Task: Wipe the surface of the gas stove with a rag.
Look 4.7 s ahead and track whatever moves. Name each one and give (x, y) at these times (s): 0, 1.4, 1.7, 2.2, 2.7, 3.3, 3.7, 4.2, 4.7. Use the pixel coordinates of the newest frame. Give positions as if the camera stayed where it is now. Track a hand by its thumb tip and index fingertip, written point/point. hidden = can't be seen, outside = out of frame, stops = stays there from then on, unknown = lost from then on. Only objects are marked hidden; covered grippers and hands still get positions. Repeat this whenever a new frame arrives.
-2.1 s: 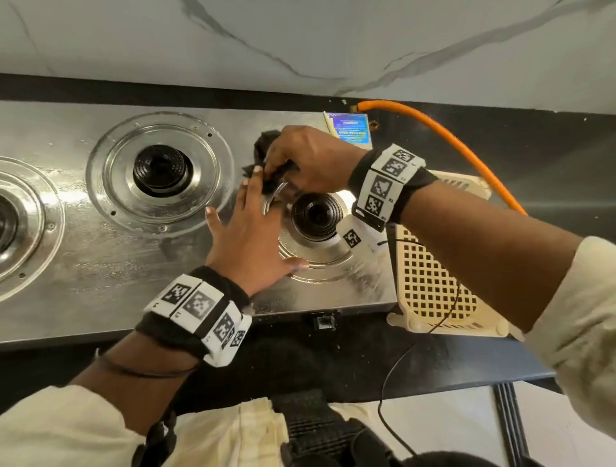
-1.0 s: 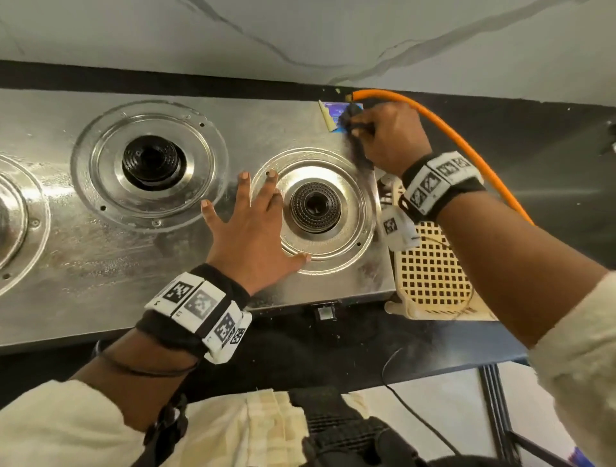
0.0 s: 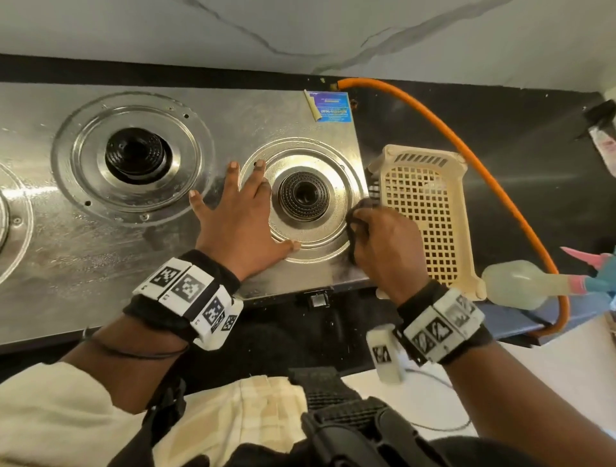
dark cleaning rag: (359, 220) (365, 218) (337, 251) (230, 228) (222, 181) (342, 243) (336, 171) (253, 160) (333, 185)
left hand: (302, 243)/(267, 181) (299, 245)/(266, 183) (290, 247)/(263, 177) (253, 284)/(221, 196) (255, 282)/(213, 192) (271, 276)/(259, 198) (284, 247)/(265, 193) (287, 243)/(268, 198) (291, 245)/(264, 199)
right hand: (355, 222)/(352, 222) (354, 206)/(356, 205) (327, 262)/(333, 251) (242, 239)/(239, 236) (230, 188)/(235, 191) (347, 253)/(344, 231) (344, 178)/(334, 166) (265, 165)/(247, 164) (333, 212)/(333, 204)

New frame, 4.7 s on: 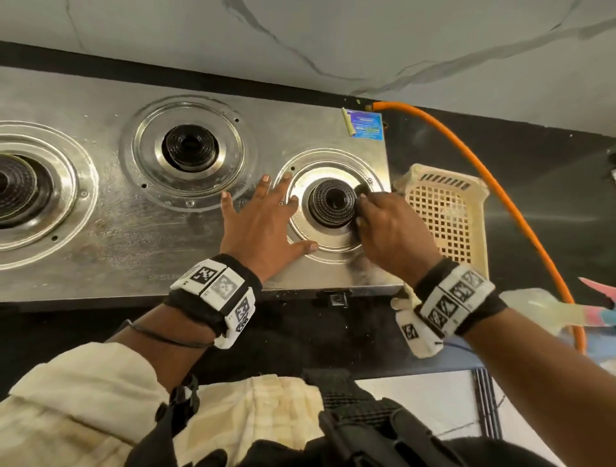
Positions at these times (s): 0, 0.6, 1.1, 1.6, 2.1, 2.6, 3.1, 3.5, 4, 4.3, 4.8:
dark cleaning rag: (362, 195) (353, 177) (354, 235) (297, 231) (366, 215) (328, 168) (289, 193) (287, 214) (290, 227) (317, 244) (350, 244)
left hand: (318, 244)/(297, 200) (320, 243)/(299, 204) (318, 244)/(299, 204) (289, 224)/(298, 205) (306, 235)/(298, 206) (314, 239)/(289, 180) (311, 236)/(272, 168) (312, 237)/(269, 158) (310, 249)/(297, 193) (315, 257)/(296, 191) (312, 254)/(299, 194)
right hand: (360, 218)/(360, 212) (364, 190)/(352, 166) (350, 241)/(344, 231) (298, 234)/(294, 227) (364, 218)/(360, 207) (341, 171)/(329, 153) (301, 194)/(290, 172) (301, 220)/(288, 201) (308, 238)/(299, 218) (324, 253)/(320, 234) (353, 269)/(350, 240)

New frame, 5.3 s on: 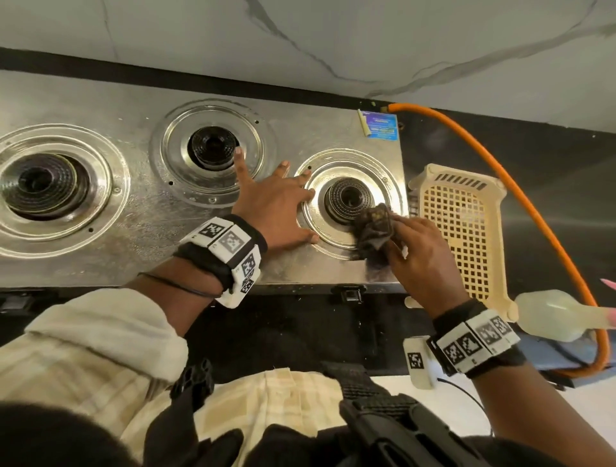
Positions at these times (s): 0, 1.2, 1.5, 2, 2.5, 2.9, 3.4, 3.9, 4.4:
dark cleaning rag: (373, 231) (379, 167) (324, 157) (286, 179) (246, 227) (253, 160) (117, 211) (108, 242) (259, 255)
left hand: (324, 236)/(315, 197) (323, 229)/(316, 194) (324, 233)/(320, 195) (283, 272)/(273, 212) (243, 290)/(223, 219) (240, 289)/(223, 220) (107, 291)/(132, 254) (62, 292)/(82, 269) (107, 304)/(119, 264)
right hand: (383, 241)/(380, 227) (393, 173)/(397, 179) (337, 167)/(347, 171) (299, 182)/(309, 177) (266, 244)/(270, 213) (271, 155)/(269, 150) (132, 205)/(118, 196) (121, 257)/(117, 236) (270, 274)/(273, 255)

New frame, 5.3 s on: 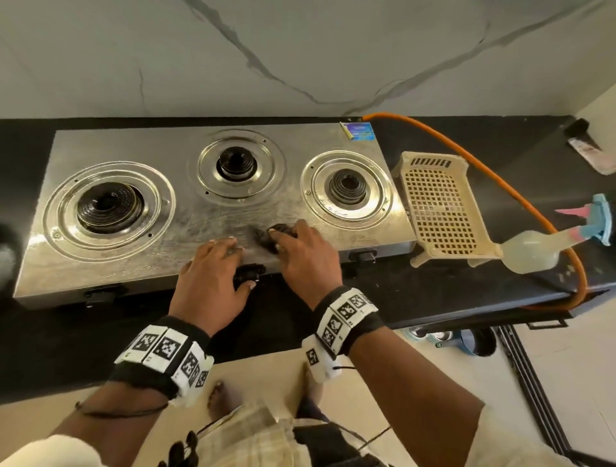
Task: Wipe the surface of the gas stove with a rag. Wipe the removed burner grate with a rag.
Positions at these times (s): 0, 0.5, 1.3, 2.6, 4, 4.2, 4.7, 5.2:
dark cleaning rag: (272, 236) (374, 222) (302, 217) outside outside outside outside outside
left hand: (254, 287)/(242, 254) (329, 280)/(313, 242) (244, 270)/(231, 231) outside outside outside outside outside
right hand: (281, 249)/(276, 231) (386, 225)/(377, 211) (307, 212)/(299, 202) outside outside outside outside outside

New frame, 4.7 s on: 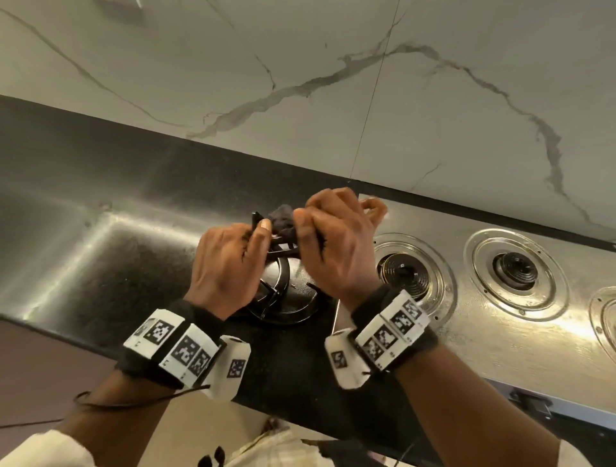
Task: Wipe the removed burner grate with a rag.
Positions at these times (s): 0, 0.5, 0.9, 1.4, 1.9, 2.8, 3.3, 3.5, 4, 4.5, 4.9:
dark cleaning rag: (282, 223) (348, 238) (359, 243) (373, 353) (403, 439) (311, 368) (299, 393) (289, 397) (267, 428) (288, 437) (341, 438)
black round burner grate: (274, 246) (274, 229) (291, 270) (296, 400) outside outside (321, 459) (319, 459) (323, 452) (317, 443) (325, 452)
left hand: (263, 217)/(254, 259) (211, 187)/(228, 233) (235, 233)/(241, 269) (239, 342)/(242, 383) (250, 423)/outside (253, 421)/(282, 459) (252, 412)/(284, 438) (251, 410)/(286, 436) (251, 412)/(293, 398) (252, 407)/(296, 411) (258, 403)/(285, 432)
right hand: (308, 209)/(302, 226) (372, 203)/(360, 212) (384, 208)/(359, 217) (398, 309)/(372, 338) (418, 416)/(406, 416) (294, 371)/(305, 355) (302, 368)/(299, 355) (287, 367)/(287, 361) (267, 429)/(260, 420) outside outside

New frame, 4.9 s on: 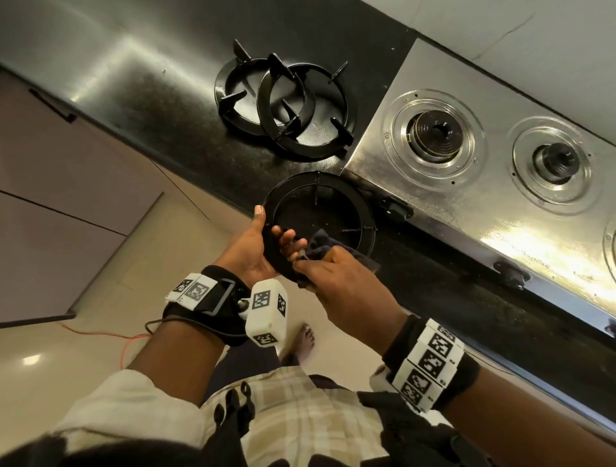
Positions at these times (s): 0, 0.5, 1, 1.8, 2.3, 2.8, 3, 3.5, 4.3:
dark cleaning rag: (330, 248) (356, 228) (347, 230) (330, 172) (256, 141) (263, 153) (244, 151) (256, 178) (276, 144)
black round burner grate: (319, 227) (315, 228) (294, 209) (252, 164) (247, 123) stops
left hand: (260, 208)/(280, 232) (256, 207)/(273, 232) (230, 165)/(246, 211) (238, 191)/(229, 207) (221, 162)/(228, 151) (222, 160)/(235, 146) (221, 163)/(236, 148) (208, 140)/(227, 126) (233, 162)/(218, 156)
right hand: (313, 293)/(299, 268) (358, 256)/(356, 232) (361, 241)/(356, 217) (340, 167)/(342, 147) (249, 144)/(259, 129) (253, 173)/(263, 154) (227, 166)/(237, 155) (267, 198)/(274, 176) (273, 153)/(279, 139)

